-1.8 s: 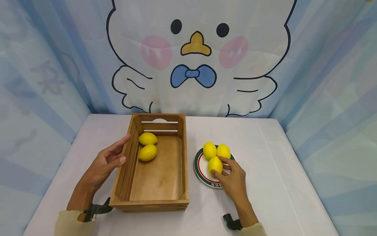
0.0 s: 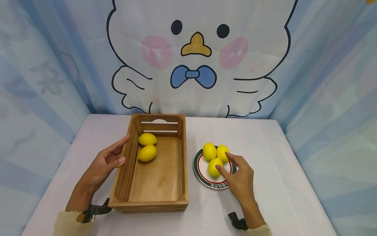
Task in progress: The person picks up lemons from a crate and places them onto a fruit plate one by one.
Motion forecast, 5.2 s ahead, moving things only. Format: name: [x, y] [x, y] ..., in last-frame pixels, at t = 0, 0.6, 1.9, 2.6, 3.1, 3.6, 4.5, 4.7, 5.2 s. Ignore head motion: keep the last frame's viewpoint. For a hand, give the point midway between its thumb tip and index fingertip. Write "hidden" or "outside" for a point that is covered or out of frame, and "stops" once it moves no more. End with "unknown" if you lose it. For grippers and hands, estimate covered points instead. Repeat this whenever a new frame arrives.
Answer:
right hand: [222, 158] [216, 152] [195, 137] [186, 133] [178, 132] [167, 133] [156, 146] [155, 149] [152, 150]

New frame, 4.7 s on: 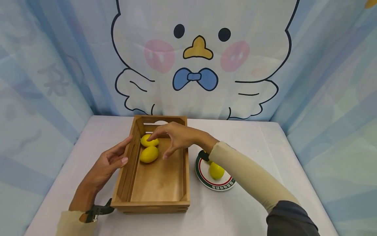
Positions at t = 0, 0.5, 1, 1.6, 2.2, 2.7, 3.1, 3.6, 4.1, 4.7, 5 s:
yellow lemon: [150, 155] [150, 155] [150, 155] [150, 155] [149, 155] [150, 157] [153, 159] [157, 161] [157, 163] [160, 167] [158, 168]
right hand: [157, 150] [154, 151] [150, 151] [148, 153] [149, 155] [151, 156] [153, 159] [156, 160] [158, 162] [161, 167] [158, 168]

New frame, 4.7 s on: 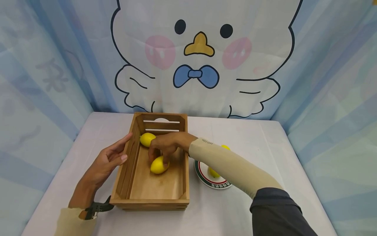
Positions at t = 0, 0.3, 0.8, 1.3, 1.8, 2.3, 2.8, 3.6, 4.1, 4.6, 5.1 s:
yellow lemon: [160, 165] [158, 166] [155, 165] [152, 165] [151, 164] [152, 165] [151, 164] [151, 160] [154, 157] [158, 149] [167, 141]
right hand: [160, 165] [158, 166] [155, 164] [153, 165] [152, 163] [152, 164] [151, 164] [153, 160] [155, 157] [160, 148] [170, 141]

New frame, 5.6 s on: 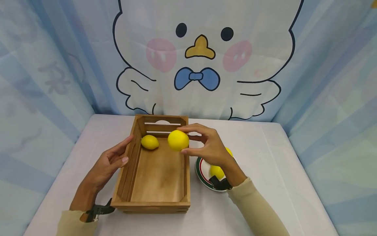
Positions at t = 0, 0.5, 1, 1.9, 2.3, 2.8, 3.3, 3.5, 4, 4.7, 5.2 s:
yellow lemon: [178, 140] [188, 141] [197, 141] [212, 143] [217, 145] [223, 147] [228, 152] [230, 154] [233, 157] [234, 164] [235, 167]
right hand: [181, 141] [192, 142] [200, 141] [214, 143] [220, 145] [225, 147] [230, 151] [232, 152] [235, 155] [236, 162] [236, 165]

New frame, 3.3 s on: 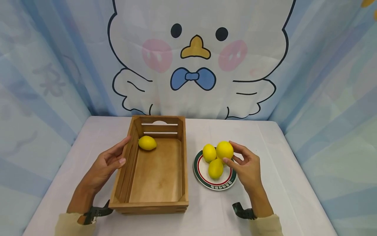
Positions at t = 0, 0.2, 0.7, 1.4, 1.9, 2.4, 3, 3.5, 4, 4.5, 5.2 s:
yellow lemon: [224, 151] [227, 153] [230, 156] [231, 162] [232, 166] [231, 170] [231, 172] [229, 171] stops
right hand: [227, 150] [229, 151] [231, 154] [233, 160] [233, 164] [233, 167] [233, 168] [231, 167] [231, 168] [234, 165] [231, 155]

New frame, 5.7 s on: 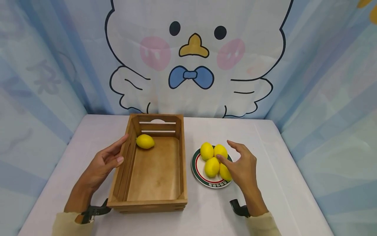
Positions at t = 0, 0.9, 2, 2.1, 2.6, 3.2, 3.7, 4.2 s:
right hand: [224, 148] [210, 135] [193, 119] [192, 118] [179, 110] [164, 105] [153, 102] [144, 103]

